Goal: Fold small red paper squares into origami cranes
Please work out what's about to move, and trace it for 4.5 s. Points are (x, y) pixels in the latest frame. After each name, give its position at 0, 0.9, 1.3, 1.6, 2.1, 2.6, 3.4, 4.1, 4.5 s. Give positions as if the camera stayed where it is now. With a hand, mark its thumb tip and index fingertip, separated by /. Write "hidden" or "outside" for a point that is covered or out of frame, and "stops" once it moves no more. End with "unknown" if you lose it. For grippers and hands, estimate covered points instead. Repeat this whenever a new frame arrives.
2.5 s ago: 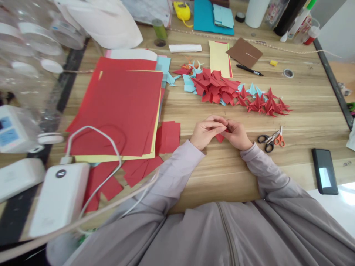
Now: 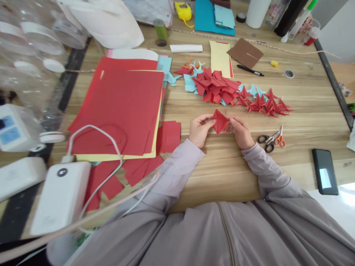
small folded red paper square: (220, 122) (221, 124) (221, 127) (221, 127) (221, 131) stops
left hand: (218, 120)/(217, 116) (221, 122)/(219, 121) (223, 125)/(222, 122) (222, 123)/(221, 121) (227, 128)/(224, 125) (223, 122)/(222, 123) (215, 120)/(217, 121) (223, 122)/(221, 126) (214, 113)/(218, 126)
right hand: (228, 120)/(223, 119) (223, 124)/(223, 123) (222, 125)/(224, 124) (224, 124)/(224, 122) (221, 128)/(223, 129) (220, 128)/(221, 130) (220, 129)/(223, 131) stops

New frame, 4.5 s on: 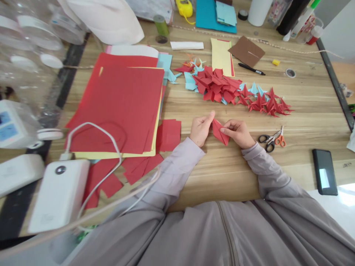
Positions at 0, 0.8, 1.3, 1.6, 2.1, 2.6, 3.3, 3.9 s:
small folded red paper square: (220, 132) (222, 132) (223, 133) (222, 133) (223, 132) (222, 132) (221, 132) (225, 124)
left hand: (215, 111)/(218, 125) (222, 118)/(218, 129) (227, 126)/(222, 121) (222, 119)/(220, 124) (220, 118)/(220, 120) (222, 120)/(220, 120) (220, 116)/(218, 124) (224, 124)/(222, 119)
right hand: (219, 130)/(223, 132) (217, 133)/(221, 133) (217, 131)/(222, 133) (217, 132)/(222, 134) (217, 130)/(222, 132) (218, 130)/(222, 133) (216, 133)/(222, 134) (225, 121)/(223, 124)

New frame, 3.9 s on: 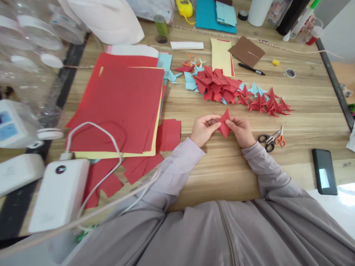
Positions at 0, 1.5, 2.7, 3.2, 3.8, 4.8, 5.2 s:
left hand: (224, 124)/(222, 119) (222, 122)/(220, 116) (227, 128)/(222, 115) (229, 133)/(226, 118) (230, 132)/(226, 119) (228, 129)/(222, 114) (229, 133)/(224, 117)
right hand: (225, 121)/(223, 124) (224, 122)/(224, 122) (227, 119)/(227, 125) (226, 122)/(228, 127) (225, 122)/(229, 126) (228, 118)/(229, 128) (231, 117)/(230, 129)

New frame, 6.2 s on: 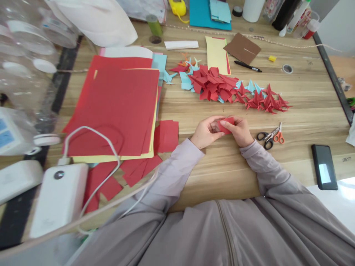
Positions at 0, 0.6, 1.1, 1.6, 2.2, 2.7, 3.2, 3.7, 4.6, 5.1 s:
small folded red paper square: (225, 126) (224, 129) (228, 123) (227, 124) (228, 126) (228, 125) (227, 118) stops
left hand: (228, 134)/(226, 118) (227, 130)/(225, 110) (227, 128)/(222, 109) (228, 131)/(224, 112) (228, 133)/(225, 115) (227, 132)/(225, 117) (223, 126)/(219, 112) (223, 127)/(219, 111) (225, 128)/(221, 112) (223, 128)/(221, 115)
right hand: (221, 120)/(224, 125) (222, 121)/(226, 127) (223, 119)/(226, 123) (223, 118)/(225, 126) (222, 120)/(227, 128) (229, 113)/(227, 126) (220, 122)/(221, 122) (230, 113)/(225, 125) stops

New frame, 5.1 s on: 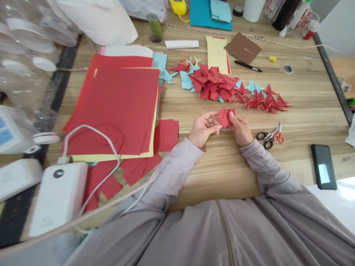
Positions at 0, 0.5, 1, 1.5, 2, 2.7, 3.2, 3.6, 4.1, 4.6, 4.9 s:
small folded red paper square: (226, 117) (228, 117) (226, 118) (228, 122) (225, 122) (221, 118) (219, 124) stops
left hand: (223, 127)/(221, 114) (224, 127)/(220, 111) (225, 125)/(220, 119) (227, 128)/(222, 126) (225, 123)/(219, 122) (220, 120)/(220, 120) (220, 120)/(219, 117) (220, 121)/(218, 117) (221, 122)/(219, 118) (219, 120)/(217, 117) (217, 121)/(217, 118)
right hand: (230, 112)/(225, 125) (231, 111)/(227, 122) (232, 111)/(225, 125) (223, 118)/(225, 120) (231, 112)/(227, 122) (225, 117)/(226, 112) (220, 123)/(220, 114) (222, 121)/(222, 116) (221, 122)/(221, 118) (223, 120)/(223, 116) (224, 120)/(225, 118)

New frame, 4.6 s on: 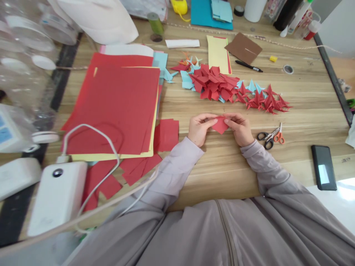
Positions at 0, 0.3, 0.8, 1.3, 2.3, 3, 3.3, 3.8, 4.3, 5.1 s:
left hand: (219, 120)/(218, 117) (218, 121)/(217, 118) (218, 125)/(221, 114) (221, 128)/(223, 114) (221, 128)/(223, 114) (221, 129)/(223, 114) (221, 128)/(223, 114) (217, 123)/(220, 114) (222, 124)/(223, 116) (221, 120)/(218, 119)

